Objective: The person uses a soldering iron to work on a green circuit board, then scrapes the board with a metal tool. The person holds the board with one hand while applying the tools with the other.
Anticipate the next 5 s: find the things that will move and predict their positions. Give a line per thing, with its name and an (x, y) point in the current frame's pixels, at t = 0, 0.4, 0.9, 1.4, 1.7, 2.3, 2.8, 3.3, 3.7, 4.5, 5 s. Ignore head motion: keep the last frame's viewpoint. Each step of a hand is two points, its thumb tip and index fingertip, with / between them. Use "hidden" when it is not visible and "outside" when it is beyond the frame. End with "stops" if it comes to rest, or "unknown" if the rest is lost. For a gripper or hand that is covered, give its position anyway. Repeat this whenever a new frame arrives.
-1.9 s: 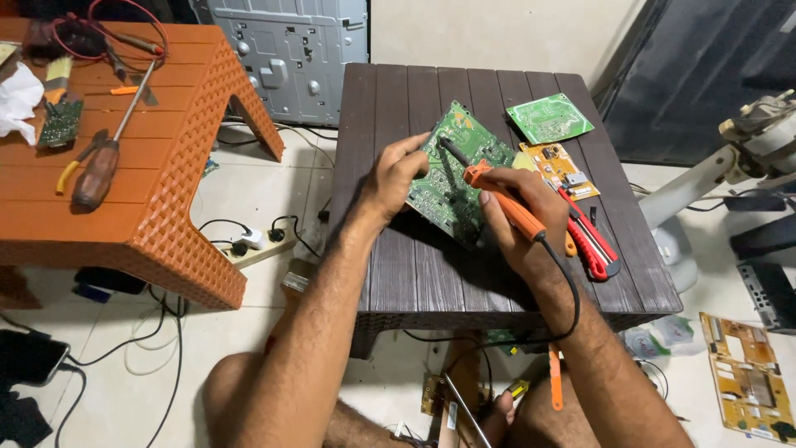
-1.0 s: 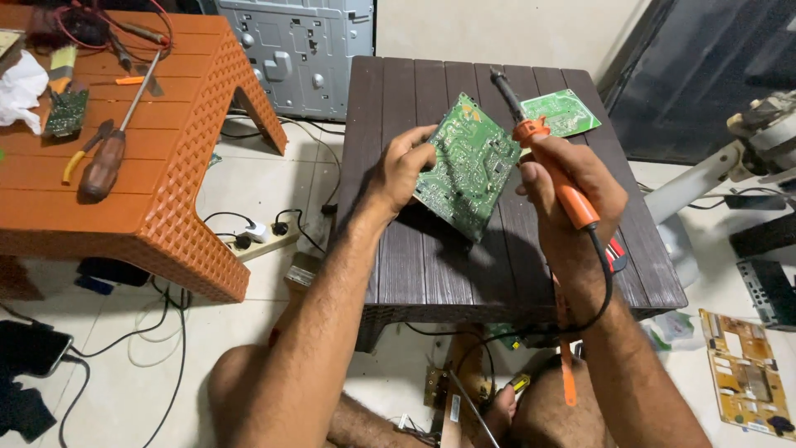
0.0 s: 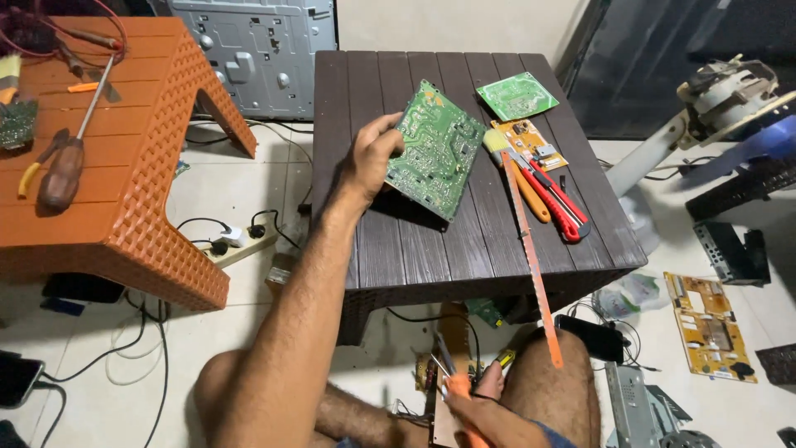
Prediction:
large green circuit board: (433, 152) (430, 150) (434, 150) (433, 151) (431, 156) (447, 179) (445, 184) (438, 177) (441, 191) stops
orange soldering iron: (459, 391) hidden hidden hidden (397, 317) stops
orange hacksaw blade: (530, 255) (530, 255) (530, 255) (530, 255) (530, 255) (531, 259) (533, 229) (467, 205) (457, 179) (445, 158) (449, 168)
left hand: (404, 138)/(411, 116) (401, 138)/(409, 114) (405, 147)/(413, 118) (402, 148)/(411, 119) (402, 141)/(404, 114) (408, 156)/(430, 128) (410, 159)/(436, 138) (399, 152)/(427, 141) (413, 158)/(421, 146) (420, 157)/(426, 147) (423, 156)/(430, 148)
right hand: (456, 426)/(441, 383) (406, 344)/(402, 323) (379, 313)/(387, 322) (362, 328)/(375, 324) (374, 371)/(379, 340) (524, 298)/(544, 288) (545, 311)/(547, 271) (481, 265)/(486, 226) (468, 223)/(463, 191) (458, 213)/(451, 189) (462, 229)/(455, 205)

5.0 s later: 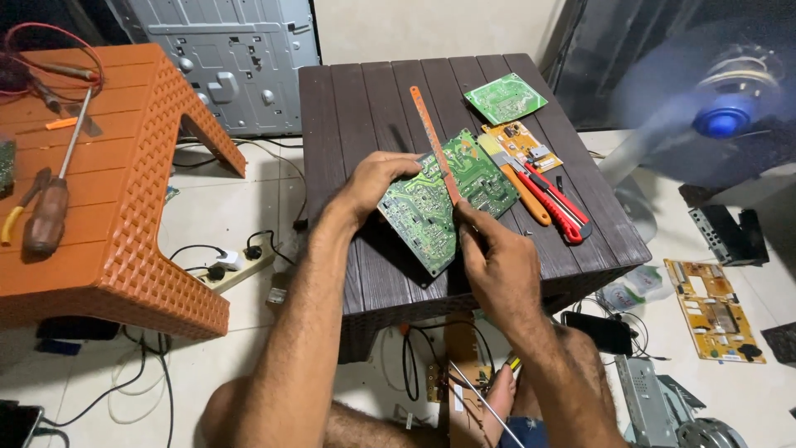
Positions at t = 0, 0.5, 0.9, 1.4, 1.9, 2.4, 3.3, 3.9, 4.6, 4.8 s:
orange hacksaw blade: (448, 178) (450, 178) (448, 171) (449, 169) (453, 182) (451, 168) (455, 181) (508, 167) (461, 209) (461, 213)
left hand: (420, 167)/(426, 158) (425, 174)/(432, 169) (427, 175)/(436, 170) (428, 174)/(435, 168) (427, 175)/(434, 168) (430, 177)/(440, 172) (428, 177)/(439, 172) (426, 177)/(434, 163) (425, 167)/(428, 151) (422, 165)/(430, 152)
right hand: (467, 240)/(457, 215) (473, 226)/(463, 200) (467, 220)/(460, 193) (464, 222)/(457, 195) (470, 238)/(462, 209) (468, 220)/(460, 191) (472, 232)/(465, 203) (525, 230)/(530, 193) (480, 264)/(470, 230) (482, 273)/(477, 238)

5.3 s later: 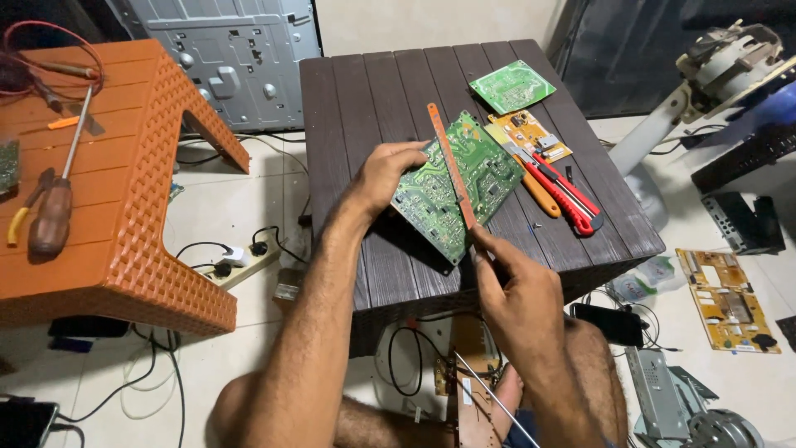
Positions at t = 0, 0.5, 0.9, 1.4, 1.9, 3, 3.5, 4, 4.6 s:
large green circuit board: (455, 185) (451, 180) (454, 200) (442, 219) (443, 208) stops
orange hacksaw blade: (465, 203) (466, 198) (608, 173) (556, 227) (547, 235) (505, 225) (496, 219) (493, 217) (493, 225)
left hand: (427, 157)/(433, 143) (418, 156)/(425, 144) (431, 165)/(434, 164) (434, 167)/(427, 170) (453, 158)/(406, 131) (448, 167)/(409, 130) (446, 166)/(408, 135) stops
right hand: (481, 261)/(472, 228) (486, 243)/(475, 210) (618, 283)/(612, 234) (568, 295)/(561, 274) (564, 285)/(557, 245) (523, 272)/(509, 232) (517, 266)/(505, 229) (505, 264)/(497, 227) (508, 265)/(496, 233)

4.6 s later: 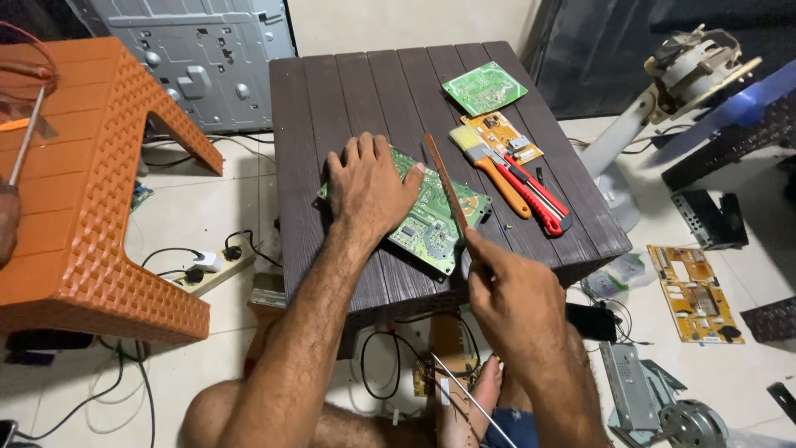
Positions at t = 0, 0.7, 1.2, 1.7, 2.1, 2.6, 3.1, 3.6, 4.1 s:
orange hacksaw blade: (463, 227) (461, 217) (464, 233) (467, 230) (466, 230) (473, 231) (467, 231) (465, 232) (537, 204)
right hand: (478, 267)/(466, 234) (468, 262)/(464, 224) (470, 280)/(469, 229) (479, 280)/(476, 234) (472, 270)/(475, 230) (484, 266)/(482, 231) (475, 270)/(477, 232) (470, 272)/(463, 238) (540, 283)/(552, 234)

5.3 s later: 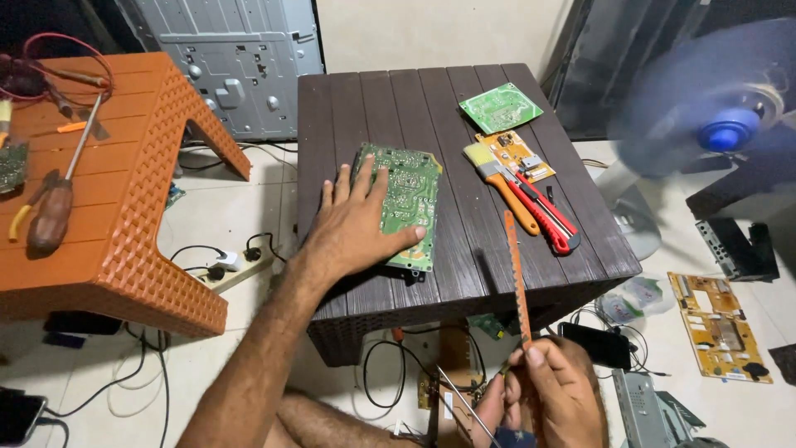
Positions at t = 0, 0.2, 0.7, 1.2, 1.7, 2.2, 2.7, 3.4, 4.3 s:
large green circuit board: (396, 207) (412, 226) (415, 224) (414, 224) (416, 223) (416, 221) (415, 220) (409, 218) (402, 175)
orange hacksaw blade: (524, 321) (503, 326) (464, 280) (455, 277) (469, 292) (452, 260) (444, 255) (470, 282) (433, 210)
left hand: (422, 232)/(386, 167) (417, 259)/(412, 181) (428, 259)/(403, 175) (427, 259)/(398, 169) (429, 261)/(395, 165) (430, 261)/(391, 151) (431, 260)/(391, 152) (428, 254)/(384, 148) (424, 227)/(378, 150)
right hand: (529, 350)/(509, 360) (504, 338)/(489, 326) (466, 290)/(463, 250) (455, 290)/(455, 248) (471, 305)/(467, 262) (452, 266)/(451, 228) (443, 261)/(451, 218) (466, 288)/(465, 242) (434, 210)/(424, 178)

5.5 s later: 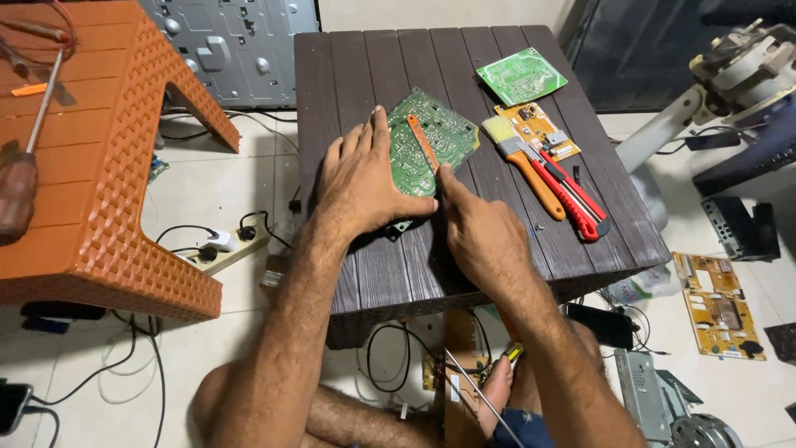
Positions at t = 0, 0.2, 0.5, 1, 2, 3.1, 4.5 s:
orange hacksaw blade: (453, 202) (456, 210) (458, 210) (470, 214) (457, 212) (484, 264) (491, 263)
right hand: (451, 206)/(438, 170) (455, 212)/(439, 177) (460, 216)/(443, 179) (466, 218)/(451, 182) (452, 207)/(453, 166) (486, 285)/(480, 232) (497, 289)/(484, 231)

